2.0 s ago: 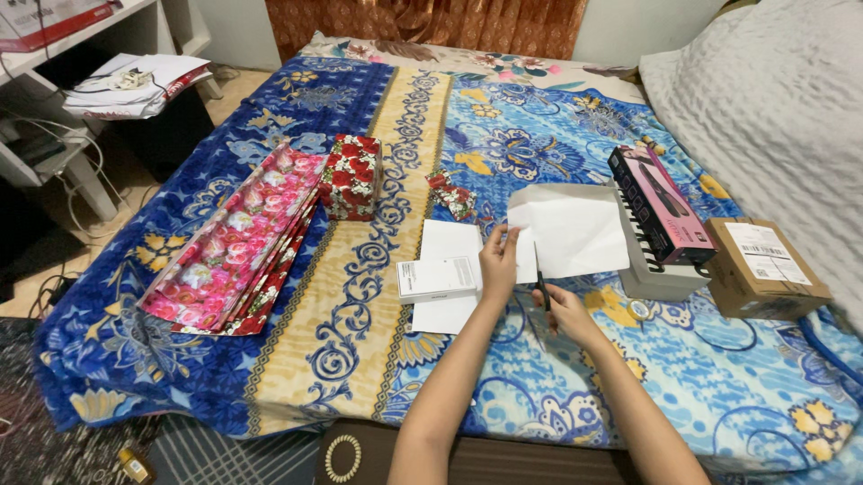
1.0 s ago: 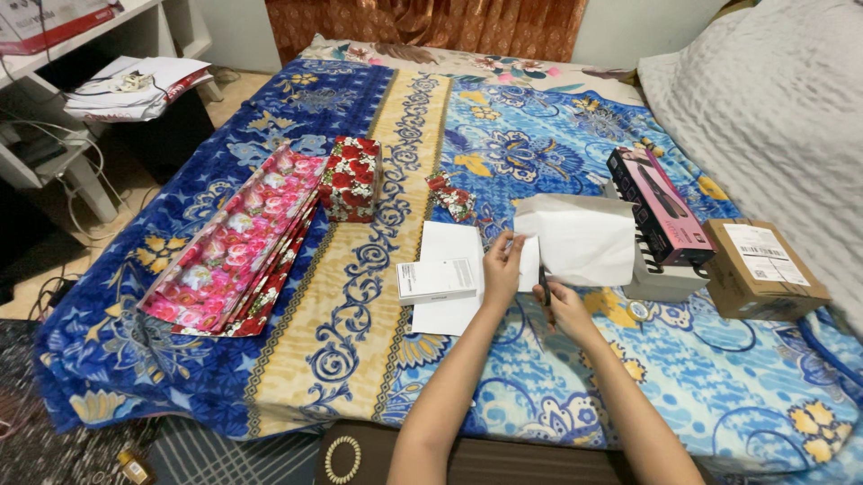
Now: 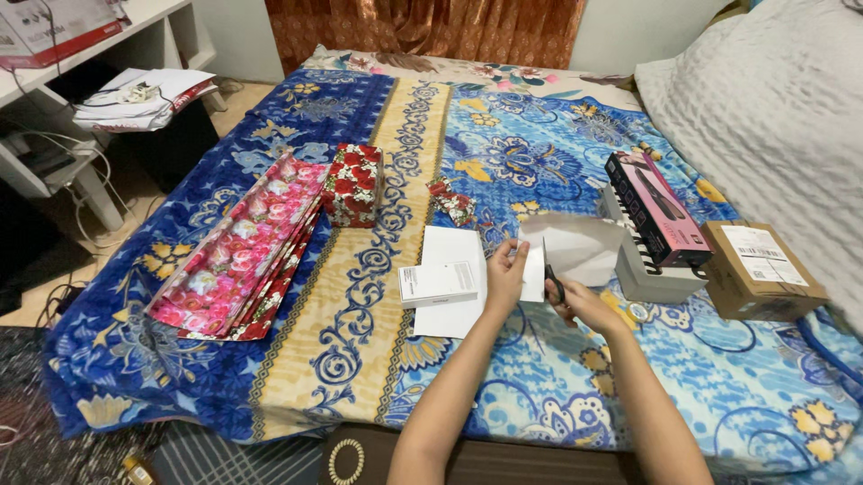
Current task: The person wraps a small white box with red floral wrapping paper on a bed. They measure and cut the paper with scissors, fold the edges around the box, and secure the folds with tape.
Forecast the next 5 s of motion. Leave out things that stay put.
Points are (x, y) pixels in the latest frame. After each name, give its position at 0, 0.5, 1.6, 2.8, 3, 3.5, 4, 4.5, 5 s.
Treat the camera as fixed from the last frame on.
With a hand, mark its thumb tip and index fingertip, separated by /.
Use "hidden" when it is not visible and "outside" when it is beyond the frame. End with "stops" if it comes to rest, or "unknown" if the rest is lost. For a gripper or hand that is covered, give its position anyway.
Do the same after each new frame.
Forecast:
piece of wrapping paper, white side up: (573, 251) (580, 252) (574, 253) (569, 259) (558, 252) (551, 252) (543, 257) (535, 262) (528, 267)
strip of red floral wrapping paper: hidden hidden hidden hidden hidden hidden hidden (523, 275) (483, 266)
left hand: (525, 247)/(529, 251) (528, 247)/(531, 252) (520, 224)/(517, 242) (532, 236)/(529, 248) (534, 238)/(529, 248) (542, 241)/(536, 237) (533, 241)/(530, 238) (532, 244)/(532, 246) (471, 246)/(470, 239)
right hand: (549, 284)/(549, 300) (549, 282)/(542, 288) (535, 291)/(532, 300) (541, 278)/(534, 285) (543, 278)/(538, 289) (547, 282)/(539, 293) (537, 284)/(534, 295) (539, 284)/(534, 285) (563, 275)/(567, 268)

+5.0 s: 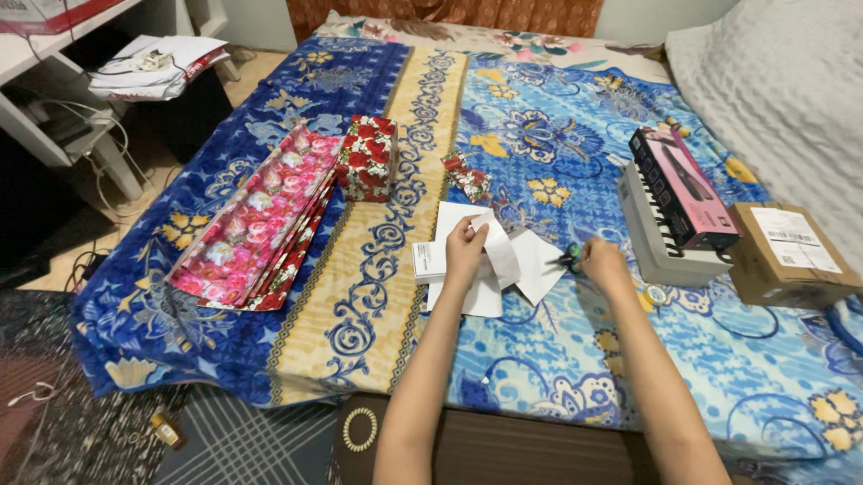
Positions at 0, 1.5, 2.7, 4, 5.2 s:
green-handled scissors: (568, 259) (595, 255) stops
strip of red floral wrapping paper: (499, 248) (504, 269) stops
left hand: (486, 227)/(486, 220) (489, 279)/(460, 237) (497, 272)/(479, 242) stops
right hand: (580, 258)/(585, 251) (507, 252)/(507, 259) (512, 262)/(510, 259) (509, 273)/(509, 260) (511, 259)/(514, 260)

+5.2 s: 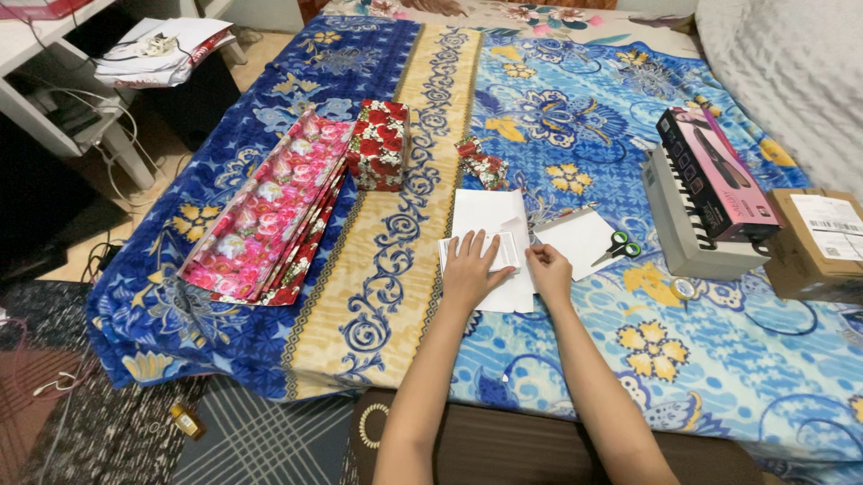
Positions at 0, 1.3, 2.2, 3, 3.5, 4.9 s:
small white box: (481, 253) (481, 253) (481, 253) (481, 253) (485, 254) (505, 268)
strip of red floral wrapping paper: (520, 264) (521, 265) (521, 265) (520, 267) (522, 266) (497, 240)
left hand: (514, 270)/(495, 237) (515, 274)/(500, 242) (514, 274)/(501, 243) (514, 277)/(508, 220) (513, 283)/(499, 218) (494, 248)/(496, 230)
right hand: (529, 251)/(531, 252) (526, 264)/(519, 246) (526, 268)/(519, 244) (519, 267)/(516, 245) (520, 267)/(521, 242) (525, 255)/(504, 236)

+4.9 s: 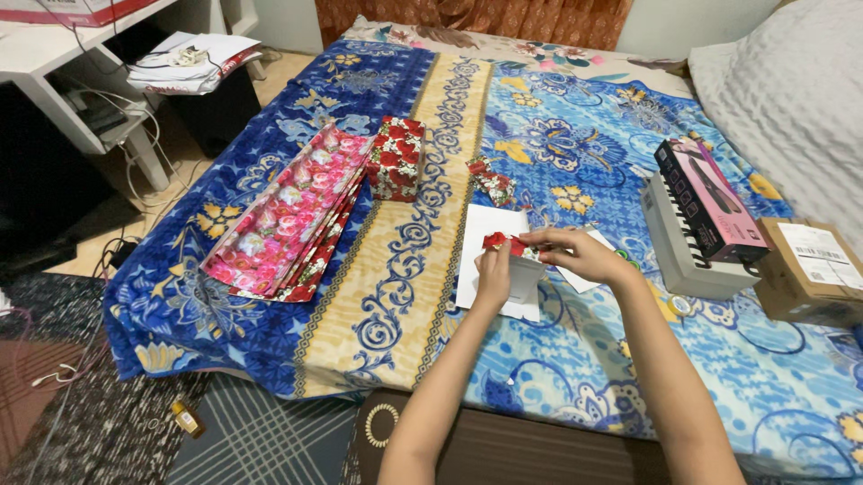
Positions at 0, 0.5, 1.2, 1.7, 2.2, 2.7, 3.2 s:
strip of red floral wrapping paper: (512, 247) (515, 250) (531, 252) (522, 255) (525, 254) stops
left hand: (507, 256)/(510, 239) (504, 262)/(505, 243) (524, 255)/(519, 242) (510, 261)/(507, 246) (512, 258)/(510, 240) (528, 262)/(527, 247) (526, 260)/(525, 246)
right hand: (542, 258)/(522, 240) (539, 263)/(524, 244) (535, 264)/(528, 232) (532, 267)/(532, 240) (535, 265)/(535, 242) (538, 267)/(542, 251) (540, 266)/(545, 246)

